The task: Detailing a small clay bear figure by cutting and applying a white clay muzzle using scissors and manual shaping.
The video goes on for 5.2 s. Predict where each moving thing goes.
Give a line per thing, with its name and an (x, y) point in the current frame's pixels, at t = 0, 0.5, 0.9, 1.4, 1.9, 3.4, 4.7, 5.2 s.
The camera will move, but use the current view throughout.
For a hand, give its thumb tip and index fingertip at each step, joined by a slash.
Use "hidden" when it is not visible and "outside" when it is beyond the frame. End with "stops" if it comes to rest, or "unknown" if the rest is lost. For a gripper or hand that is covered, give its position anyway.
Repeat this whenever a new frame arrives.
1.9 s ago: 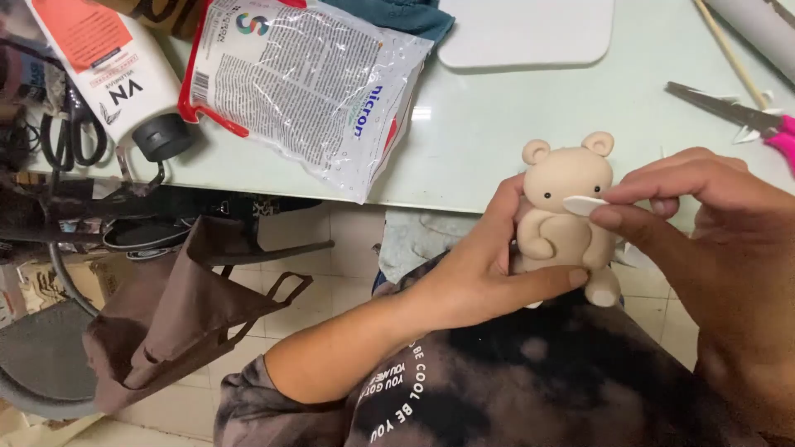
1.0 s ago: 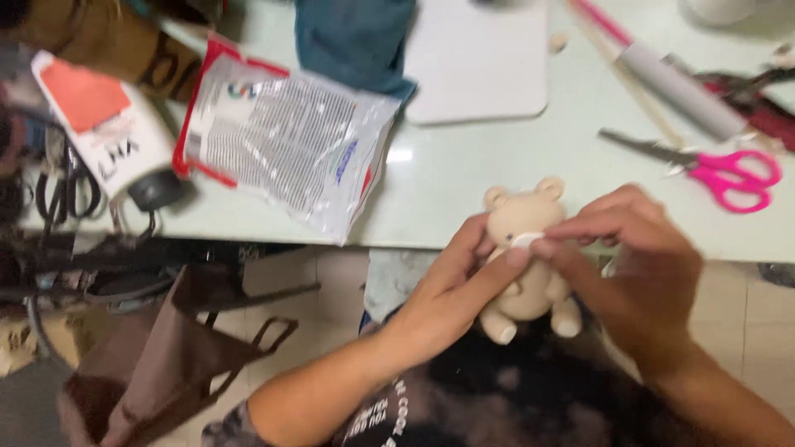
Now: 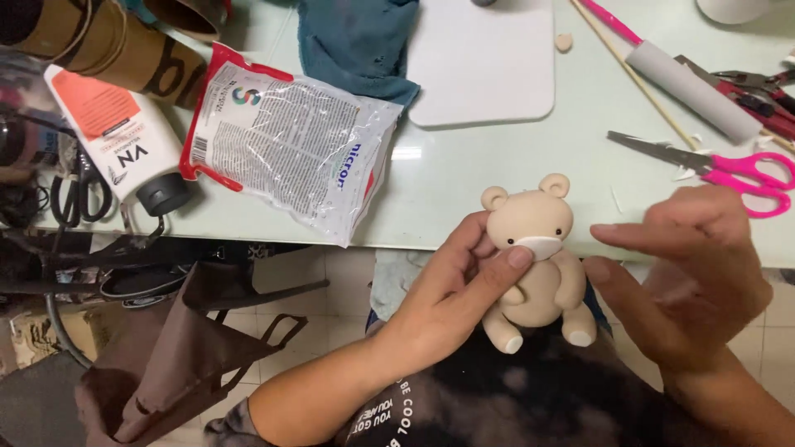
beige clay bear figure: (535, 261) (537, 266) (535, 268) (533, 270) (539, 288) (544, 292) (535, 299) (536, 304)
white oval clay muzzle: (537, 248) (540, 252) (539, 251) (541, 258) (540, 268) (565, 276) (561, 282) (555, 288)
left hand: (520, 255)/(537, 224) (522, 262)/(542, 229) (521, 261)/(541, 234) (517, 265)/(538, 239) (526, 278)/(544, 260) (508, 270)/(536, 255) (504, 261)/(562, 243) (503, 269)/(556, 250)
right hand: (593, 258)/(610, 228) (566, 243)/(582, 245) (533, 242)/(554, 245) (615, 251)/(626, 231) (547, 258)/(646, 300) (559, 277)/(580, 267) (555, 291)/(580, 277) (554, 284)/(567, 291)

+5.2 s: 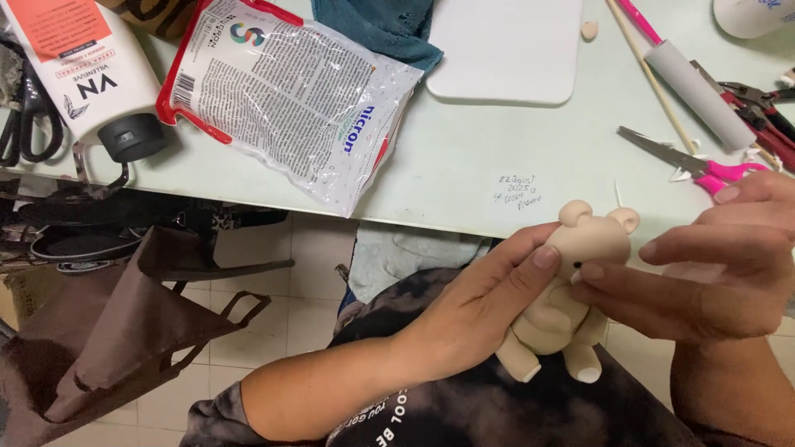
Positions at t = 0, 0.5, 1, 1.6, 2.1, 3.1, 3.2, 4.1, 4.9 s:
beige clay bear figure: (571, 288) (572, 288) (576, 290) (579, 294) (571, 286) (576, 285) (578, 293) (570, 271) (579, 263)
white oval clay muzzle: (581, 274) (590, 274) (590, 271) (590, 278) (585, 269) (591, 271) (594, 277) (584, 253) (595, 248)
left hand: (547, 250)/(590, 236) (551, 247)/(606, 237) (574, 273)/(594, 239) (574, 274)/(598, 250) (556, 261)/(588, 240) (554, 249)/(590, 237) (559, 255)/(597, 239) (547, 230)/(594, 220) (556, 225)/(599, 213)
right hand: (580, 271)/(595, 278) (597, 264)/(592, 290) (576, 243)/(618, 261) (601, 270)/(624, 287) (609, 289)/(631, 263) (584, 293)/(704, 164) (586, 303)/(706, 162) (615, 271)/(653, 194) (601, 246)/(630, 243)

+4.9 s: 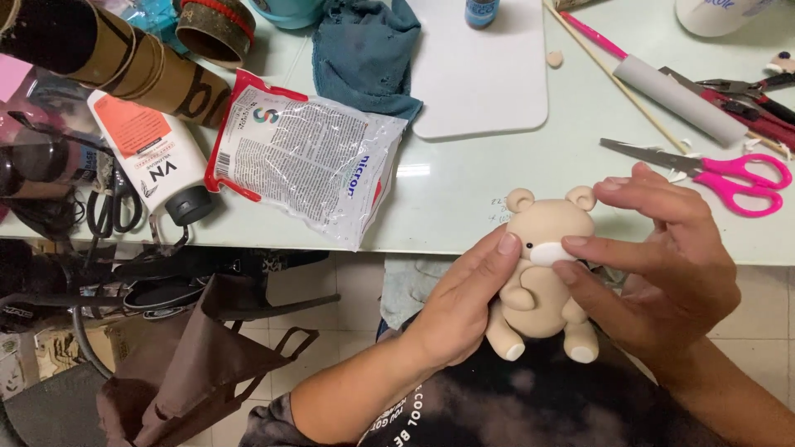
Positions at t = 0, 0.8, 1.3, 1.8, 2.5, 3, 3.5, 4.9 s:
beige clay bear figure: (547, 269) (534, 183) (521, 167) (521, 175) stops
white oval clay muzzle: (553, 255) (529, 198) (524, 202) (566, 204) (608, 264) (635, 248) (673, 240) (700, 255)
pink-handled scissors: (698, 165) (698, 165) (698, 165) (698, 165) (699, 176) (791, 186) (676, 302) (684, 297)
left hand: (510, 238)/(560, 222) (505, 191)/(540, 146) (483, 173)/(509, 127) (481, 188)/(448, 136) (589, 268)/(596, 251) (616, 267)/(625, 234) (659, 264)/(648, 241) (683, 281)/(675, 266)
right hand: (560, 253)/(580, 247) (544, 196)/(549, 201) (524, 207)/(539, 210) (572, 214)/(601, 182) (695, 209)/(721, 155) (790, 222)/(794, 182) (630, 391)/(633, 284) (633, 381)/(656, 259)

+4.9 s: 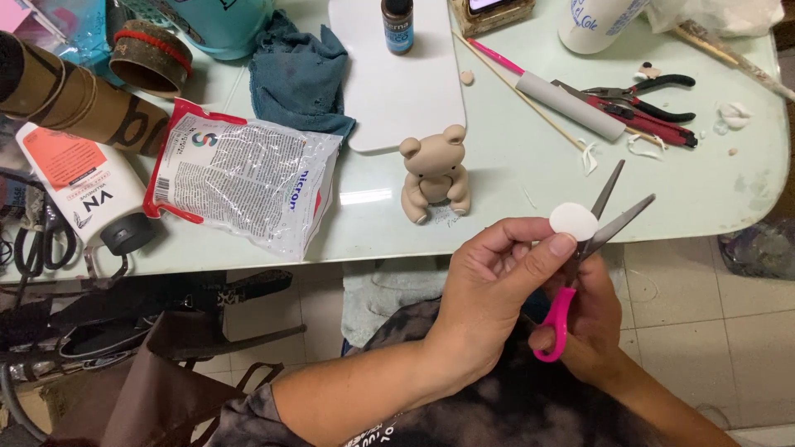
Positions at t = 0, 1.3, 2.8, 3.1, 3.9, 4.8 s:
white oval clay muzzle: (573, 222) (563, 220) (556, 221) (551, 221) (565, 240) (568, 250)
pink-handled scissors: (574, 263) (569, 272) (572, 283) (569, 287) (581, 284) (585, 293)
left hand: (562, 245)/(558, 235) (545, 232)/(549, 223) (540, 235)/(526, 207) (542, 236)/(524, 203) (559, 257)/(544, 213) (561, 268)/(542, 213)
right hand: (545, 343)/(557, 238) (549, 340)/(543, 275) (545, 333)/(546, 289) (543, 337)/(545, 292) (562, 353)/(554, 280) (571, 361)/(560, 294)

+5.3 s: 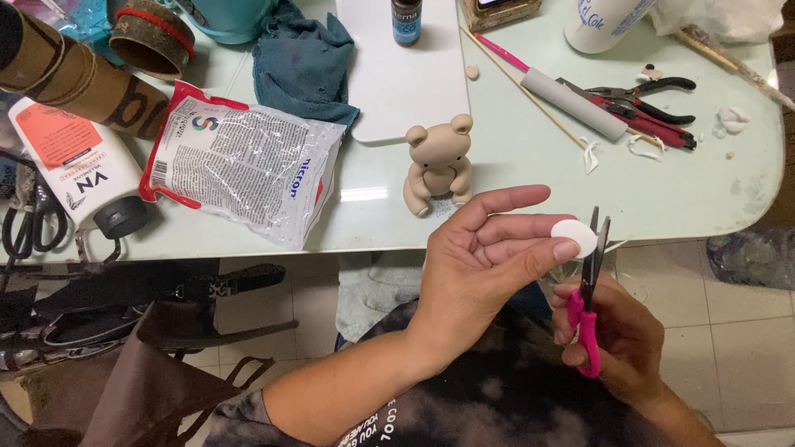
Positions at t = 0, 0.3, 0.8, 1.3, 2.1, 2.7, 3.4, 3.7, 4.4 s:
white oval clay muzzle: (574, 238) (573, 236) (573, 235) (574, 233) (576, 242) (577, 249) (573, 253) (574, 254) (563, 255)
pink-handled scissors: (586, 288) (586, 290) (584, 291) (585, 293) (587, 293) (588, 290) (589, 297) (590, 300) (594, 310)
left hand: (566, 256)/(547, 198) (565, 251)/(547, 197) (562, 246)/(542, 199) (553, 235)/(546, 199) (567, 254)/(569, 221) (568, 264)/(577, 235) (564, 263)/(569, 227) (569, 261)/(568, 225) (561, 252)/(565, 214)
right hand: (566, 352)/(561, 291) (564, 350)/(562, 293) (567, 350)/(563, 293) (562, 345)/(560, 297) (568, 354)/(559, 296) (573, 356)/(562, 288) (568, 351)/(564, 297) (570, 357)/(566, 300) (575, 361)/(575, 311)

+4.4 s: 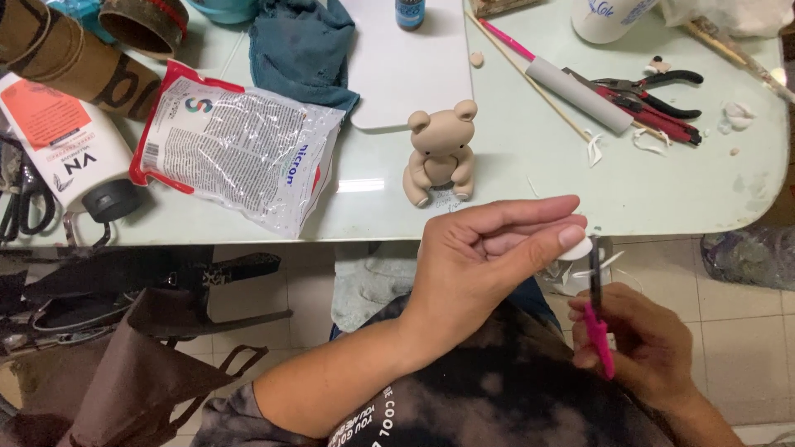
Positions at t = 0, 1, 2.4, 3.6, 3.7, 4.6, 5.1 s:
white oval clay muzzle: (573, 247) (567, 260) (552, 240) (530, 235) (528, 232) (538, 241) (541, 246)
pink-handled scissors: (596, 304) (591, 183) stops
left hand: (572, 243)/(576, 205) (546, 267)/(537, 201) (542, 256)/(545, 226) (521, 240)/(523, 214) (513, 239)/(515, 216) (523, 259)/(519, 221) (524, 259)/(531, 228)
right hand: (575, 355)/(576, 306) (539, 279)/(562, 236) (560, 227)/(563, 226) (544, 231)/(546, 219) (568, 222)/(557, 203) (547, 230)/(551, 235) (523, 265)/(557, 228)

